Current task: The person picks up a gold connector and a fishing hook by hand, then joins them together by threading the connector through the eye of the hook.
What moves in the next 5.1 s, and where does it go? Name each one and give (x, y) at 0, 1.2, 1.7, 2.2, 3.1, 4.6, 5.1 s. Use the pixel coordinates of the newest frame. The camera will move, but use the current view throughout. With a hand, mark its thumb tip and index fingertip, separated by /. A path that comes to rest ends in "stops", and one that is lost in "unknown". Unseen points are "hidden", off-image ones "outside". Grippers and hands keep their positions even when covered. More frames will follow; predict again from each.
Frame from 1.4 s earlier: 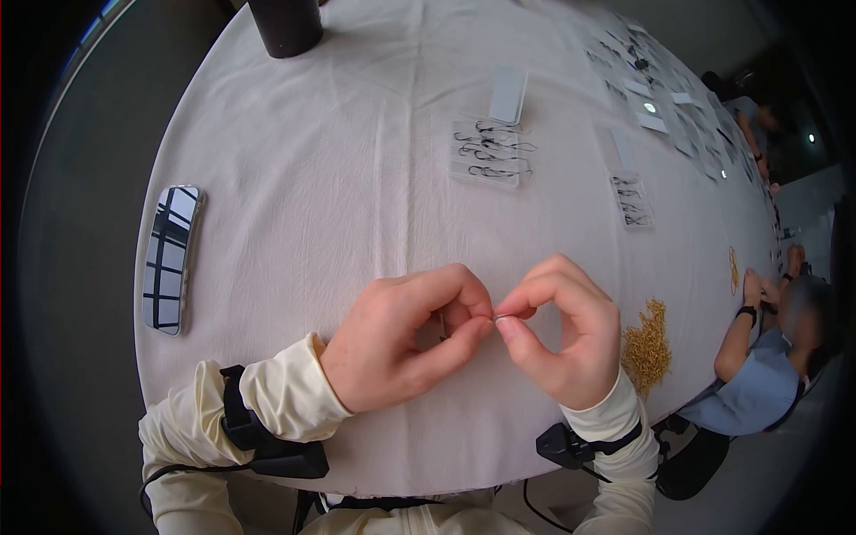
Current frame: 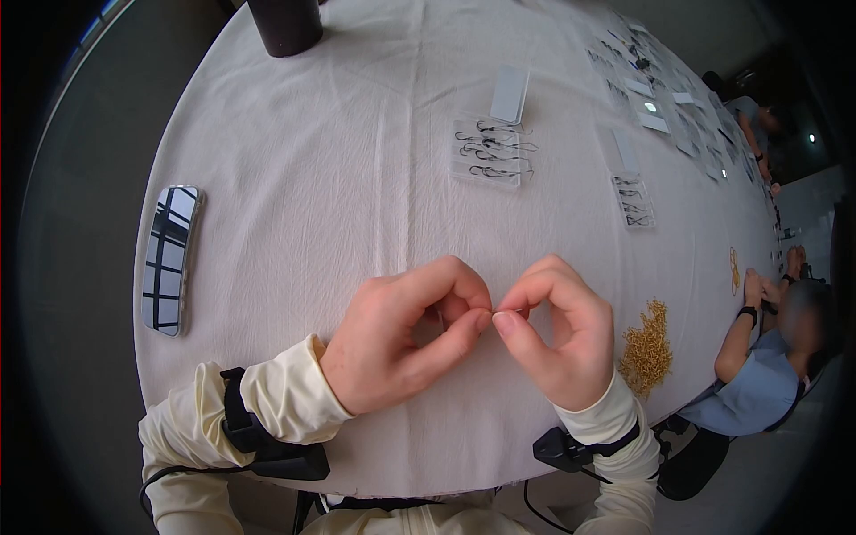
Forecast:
dark fishing hook: (498, 313) (487, 300) (496, 304) (505, 308) (498, 316) (485, 320) (496, 341)
left hand: (475, 323)/(474, 313) (472, 306)/(467, 305) (479, 329)/(477, 321) (475, 323)/(474, 313) (477, 325)/(473, 314) (480, 314)/(479, 315) (491, 317)/(485, 336)
right hand: (501, 321)/(510, 314) (496, 322)/(497, 299) (506, 317)/(506, 306) (501, 323)/(502, 310) (506, 321)/(508, 315) (537, 316)/(536, 308) (517, 357)/(519, 341)

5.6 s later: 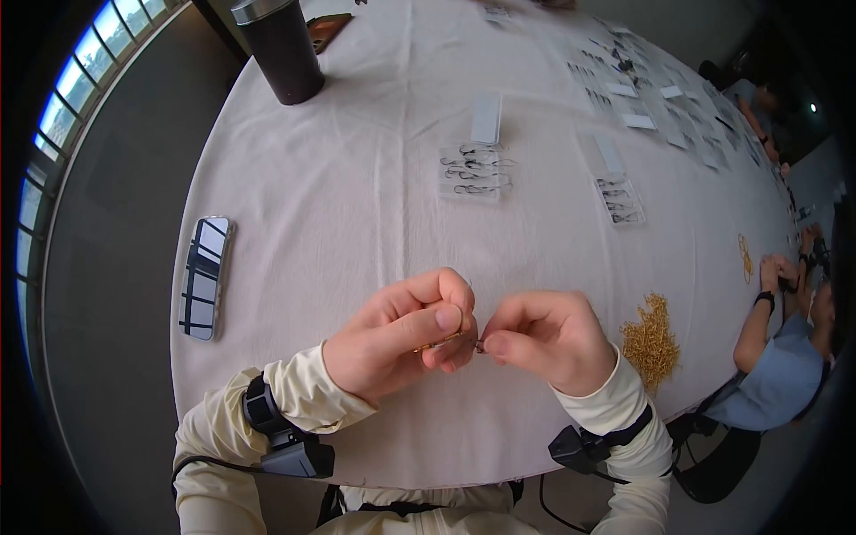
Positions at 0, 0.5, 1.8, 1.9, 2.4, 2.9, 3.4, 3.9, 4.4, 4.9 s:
dark fishing hook: (464, 321) (460, 323) (497, 328) (497, 321) (496, 316) (498, 320) (499, 322) (508, 312) (490, 319) (496, 316)
gold connector: (433, 344) (431, 348) (447, 343) (466, 329) (462, 333) (474, 317) (465, 313) (479, 316) (474, 322) hidden
left hand: (458, 305)/(457, 324) (455, 308)/(454, 328) (463, 301)/(462, 312) (465, 305)/(463, 313) (453, 298)/(458, 306) (458, 310)/(465, 308) (453, 307)/(454, 299) (463, 325)/(463, 311) (470, 336)/(472, 322) (475, 330)/(471, 321)
right hand: (488, 344)/(481, 341) (492, 338)/(489, 325) (502, 327)/(511, 320) (502, 322)/(512, 316) (502, 314)/(513, 313) unknown

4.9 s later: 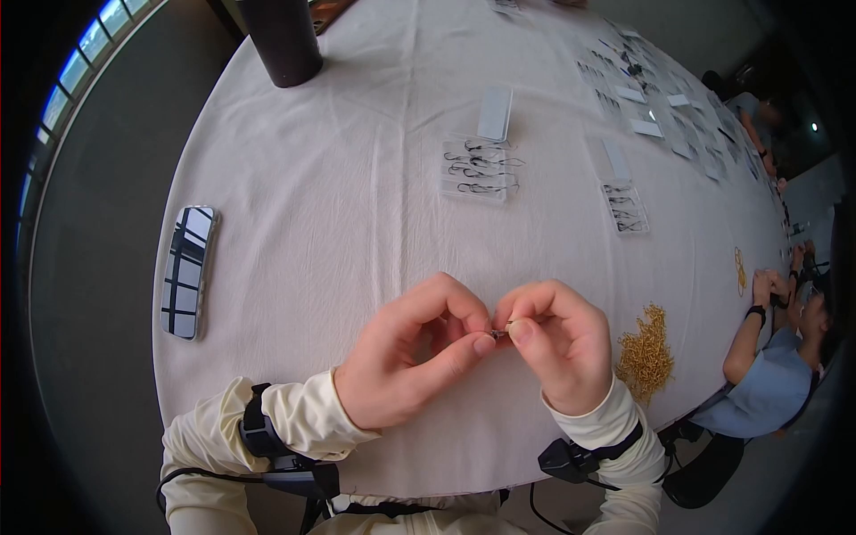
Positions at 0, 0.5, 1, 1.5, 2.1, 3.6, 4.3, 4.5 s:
dark fishing hook: (503, 332) (503, 330) (493, 332) (501, 325) (502, 322) (481, 304) (477, 315) (486, 335)
gold connector: hidden hidden hidden hidden (512, 346) hidden hidden (484, 353)
left hand: (481, 347)/(477, 336) (473, 340)/(466, 326) (471, 344)/(458, 332) (478, 335)/(476, 326) (482, 343)/(481, 336) (464, 325)/(467, 311) (457, 332)/(454, 325) (472, 337)/(471, 333)
right hand: (513, 326)/(511, 322) (511, 328)/(518, 321) (496, 340)/(506, 330) (506, 324)/(508, 322) (507, 322)/(518, 316) (501, 330)/(495, 306) (506, 333)/(499, 310) (502, 327)/(497, 310)

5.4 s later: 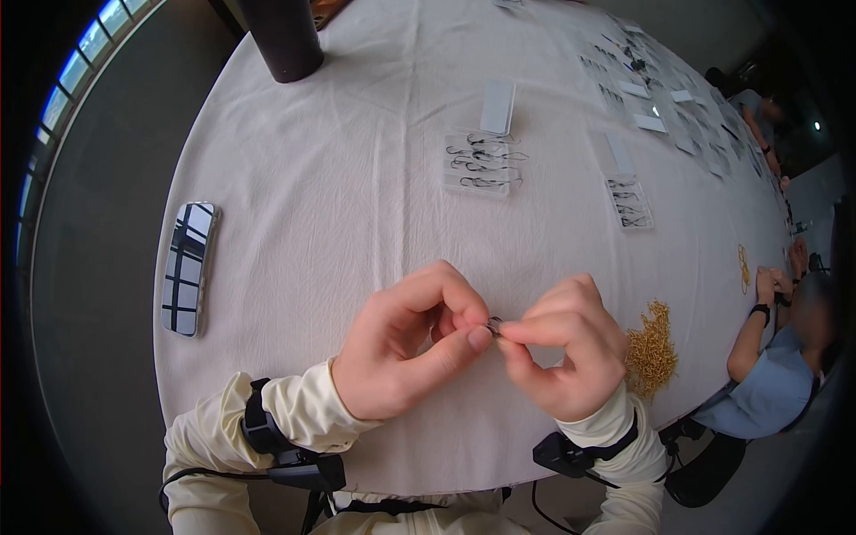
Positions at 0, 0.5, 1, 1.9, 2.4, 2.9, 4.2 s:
dark fishing hook: (494, 326) (493, 350) (510, 350) (525, 314) (509, 322) (504, 320) (501, 310)
gold connector: (478, 365) (473, 373) (494, 359) (504, 328) (499, 328) hidden hidden
left hand: (481, 336)/(479, 332) (480, 349)/(489, 353) (488, 338)/(501, 340) (483, 331)/(480, 322) (481, 337)/(477, 323) (479, 336)/(477, 323) (471, 327)/(466, 316)
right hand: (504, 336)/(514, 329) (495, 345)/(501, 328) (509, 348)/(517, 336) (526, 314)/(534, 310) (511, 320)/(525, 319) (508, 322)/(517, 315) (503, 316)/(509, 313)

